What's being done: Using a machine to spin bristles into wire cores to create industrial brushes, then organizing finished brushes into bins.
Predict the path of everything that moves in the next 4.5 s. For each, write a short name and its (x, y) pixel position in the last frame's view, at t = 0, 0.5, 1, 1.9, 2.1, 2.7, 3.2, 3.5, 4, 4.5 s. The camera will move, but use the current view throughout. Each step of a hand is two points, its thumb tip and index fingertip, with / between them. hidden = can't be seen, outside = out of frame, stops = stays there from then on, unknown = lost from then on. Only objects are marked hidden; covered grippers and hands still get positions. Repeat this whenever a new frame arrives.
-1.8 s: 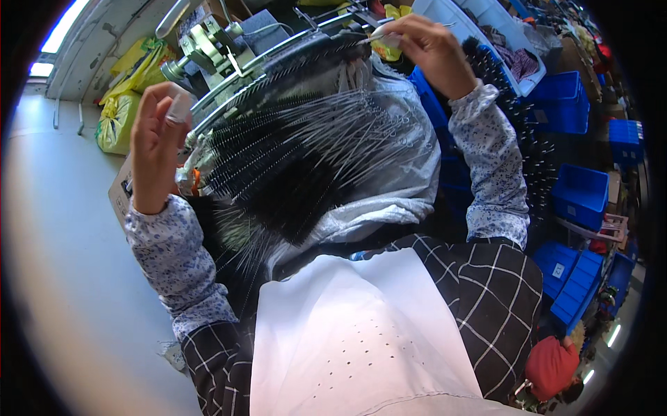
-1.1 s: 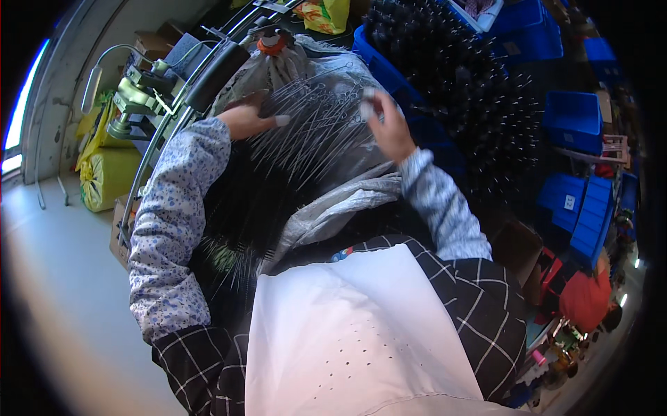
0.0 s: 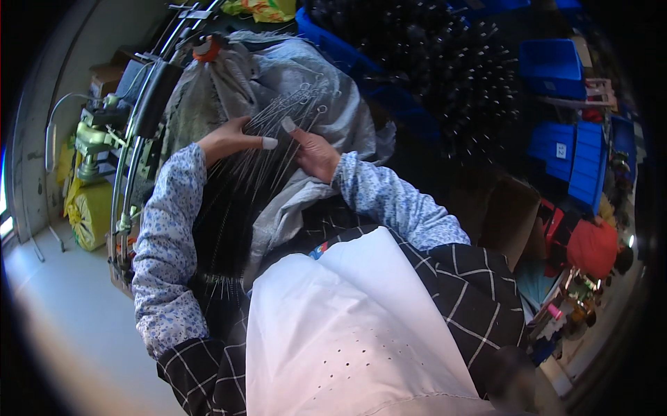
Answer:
bundle of black brushes with looped wire handles: (248, 177) (253, 195) (230, 207) (271, 149) (314, 99) outside outside outside outside outside
left hand: (270, 143)/(255, 124) (272, 181)/(261, 128) (253, 166)/(252, 129) (204, 235)/(191, 220) (222, 233)/(209, 218) (255, 135)/(253, 119) (262, 2)/(285, 6) (238, 47)/(271, 40) (263, 85)/(280, 79) (272, 90)/(288, 88)
right hand: (290, 126)/(277, 132) (299, 175)/(288, 153) (267, 165)/(248, 120) (377, 58)/(341, 48) (490, 87)/(487, 74) unknown

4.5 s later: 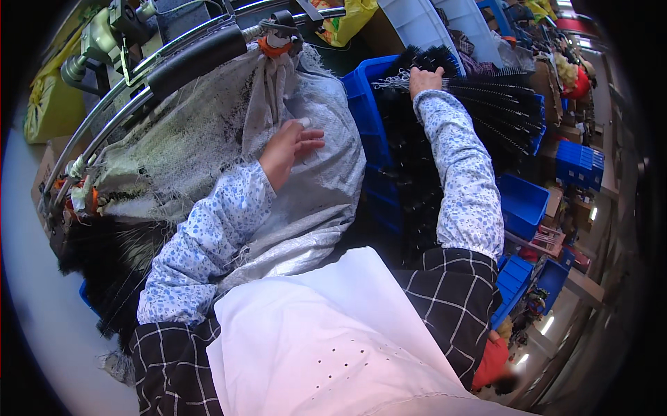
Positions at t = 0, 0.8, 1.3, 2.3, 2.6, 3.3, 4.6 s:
bundle of black brushes with looped wire handles: (479, 102) (480, 82) (442, 55) (451, 64) (447, 62) (416, 61) (416, 61)
large bundle of black brushes with straight wire stems: (113, 270) (113, 270) (113, 270) (113, 270) (113, 270) (113, 270) (111, 320)
left hand: (298, 122)/(310, 127) (391, 132)/(388, 100) (385, 143)/(390, 128) (384, 81)/(383, 45) (393, 93)/(395, 64) (314, 143)/(324, 109) (109, 324)/(103, 305)
right hand: (417, 77)/(415, 76) (398, 79)/(401, 76) (371, 86)/(375, 79) (373, 130)/(370, 121) (526, 24)/(519, 24) outside/(490, 3) (144, 246)/(121, 232)

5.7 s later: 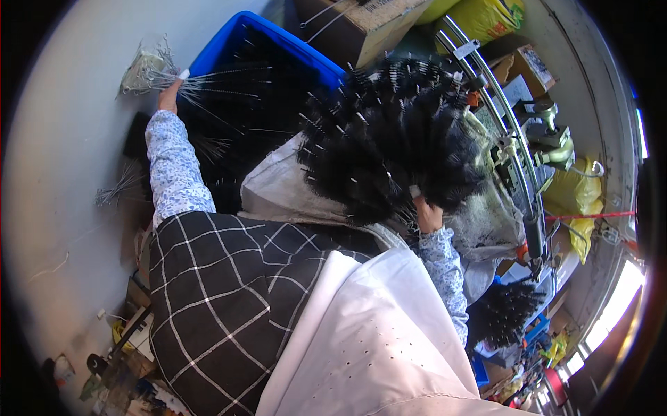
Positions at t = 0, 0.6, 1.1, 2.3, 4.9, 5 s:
large bundle of black brushes with straight wire stems: (394, 144) (387, 148) (397, 109) hidden hidden (407, 166)
bundle of black brushes with straight wire stems: (224, 92) (204, 91) (397, 231) hidden hidden hidden
small bundle of black brushes with straight wire stems: (135, 161) (135, 161) (135, 161) (135, 161) (120, 119) (124, 114)
left hand: (182, 74)/(175, 72) (150, 68)/(152, 63) (442, 233)/(461, 236) (209, 117)/(197, 118) (29, 181)/(36, 167) (33, 172)/(40, 159)
right hand: (413, 191)/(419, 175) (418, 163)/(421, 143) (412, 146)/(413, 119) unknown

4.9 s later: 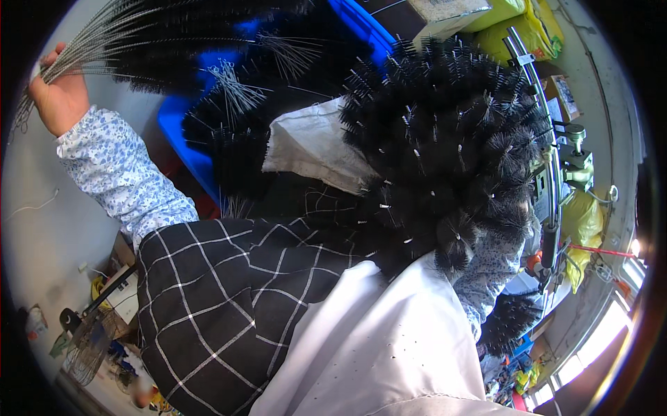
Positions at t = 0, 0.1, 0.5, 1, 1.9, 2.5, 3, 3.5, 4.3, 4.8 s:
large bundle of black brushes with straight wire stems: hidden (443, 155) (437, 155) (442, 159) (448, 110) (429, 126) (436, 115) (517, 171) stops
small bundle of black brushes with straight wire stems: (156, 36) (162, 32) (157, 94) (181, 103) hidden hidden hidden hidden hidden hidden
black bristle brush with wire stem: hidden hidden hidden hidden hidden hidden hidden (526, 93) (563, 220) (561, 216)

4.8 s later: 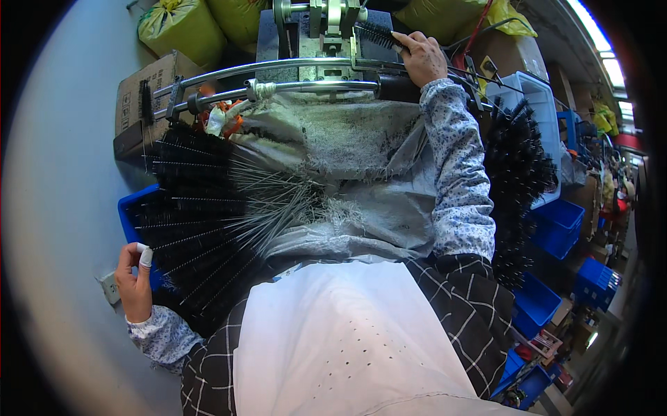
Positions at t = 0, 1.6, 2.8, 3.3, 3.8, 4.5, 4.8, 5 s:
black bristle brush with wire stem: (401, 44) (381, 32) (394, 40) (424, 71) (371, 187) stops
black bristle brush with wire stem: hidden (161, 231) (179, 194) (218, 177) (336, 90) (390, 43) (385, 35) (395, 34)
sliding machine carriage with black grip: (406, 88) (381, 87) (404, 88) stops
left hand: (145, 251)/(142, 249) (51, 236)/(67, 205) (69, 196)/(76, 169) (107, 154)/(122, 133) (162, 166)/(168, 150) (142, 238)/(137, 242) (140, 233)/(135, 244) (136, 226)/(133, 231)
right hand: (403, 49)/(397, 34) (401, 49)/(409, 35) (423, 50)/(429, 36) (477, 86)/(471, 78) (353, 98)/(343, 76) (388, 46)/(387, 33) (390, 39)/(380, 26) (394, 38)/(385, 22)

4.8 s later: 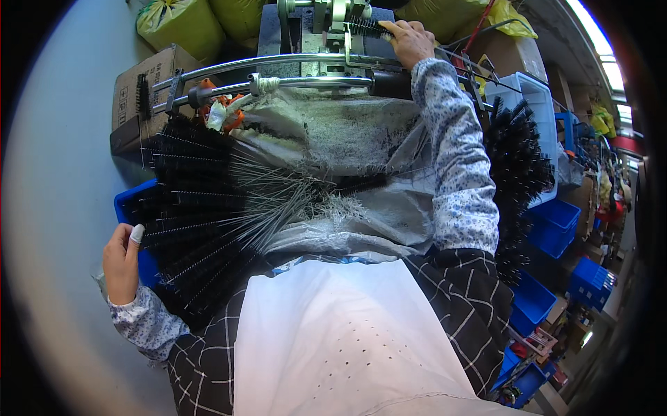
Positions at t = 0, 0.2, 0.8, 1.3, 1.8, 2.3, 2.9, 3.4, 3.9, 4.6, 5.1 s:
black bristle brush with wire stem: (386, 31) (395, 31) (383, 29) (328, 23) (365, 27) (409, 34) hidden hidden hidden hidden hidden
black bristle brush with wire stem: hidden hidden (136, 248) (152, 232) (182, 206) (231, 166) (318, 119) (391, 40) (396, 27) (366, 25) (318, 24)
black bristle brush with wire stem: hidden hidden hidden hidden hidden hidden hidden hidden (143, 186) (164, 189) (187, 183)
sliding machine carriage with black grip: (402, 84) (402, 84) (390, 84) (319, 82) (369, 82) (420, 86) (407, 86) (407, 86) (407, 86) (369, 82) (310, 82)
left hand: (139, 230)/(133, 241) (135, 222)/(131, 228) (41, 266)/(35, 264) (41, 253)/(48, 228) (57, 210)/(67, 189) (113, 146)/(127, 140) (208, 157)/(205, 145) (175, 193)/(170, 190) (44, 210)/(47, 187) (50, 198)/(54, 174) (61, 176)/(71, 149)
right hand: (390, 36)/(380, 23) (394, 35)/(385, 18) (410, 45)/(418, 32) (356, 34)/(358, 30) (396, 42)/(400, 30) (445, 42)/(445, 37) (336, 127)/(322, 104) (390, 40)/(382, 28) (399, 40)/(402, 16) (391, 42)/(399, 31) (342, 38)/(350, 25)

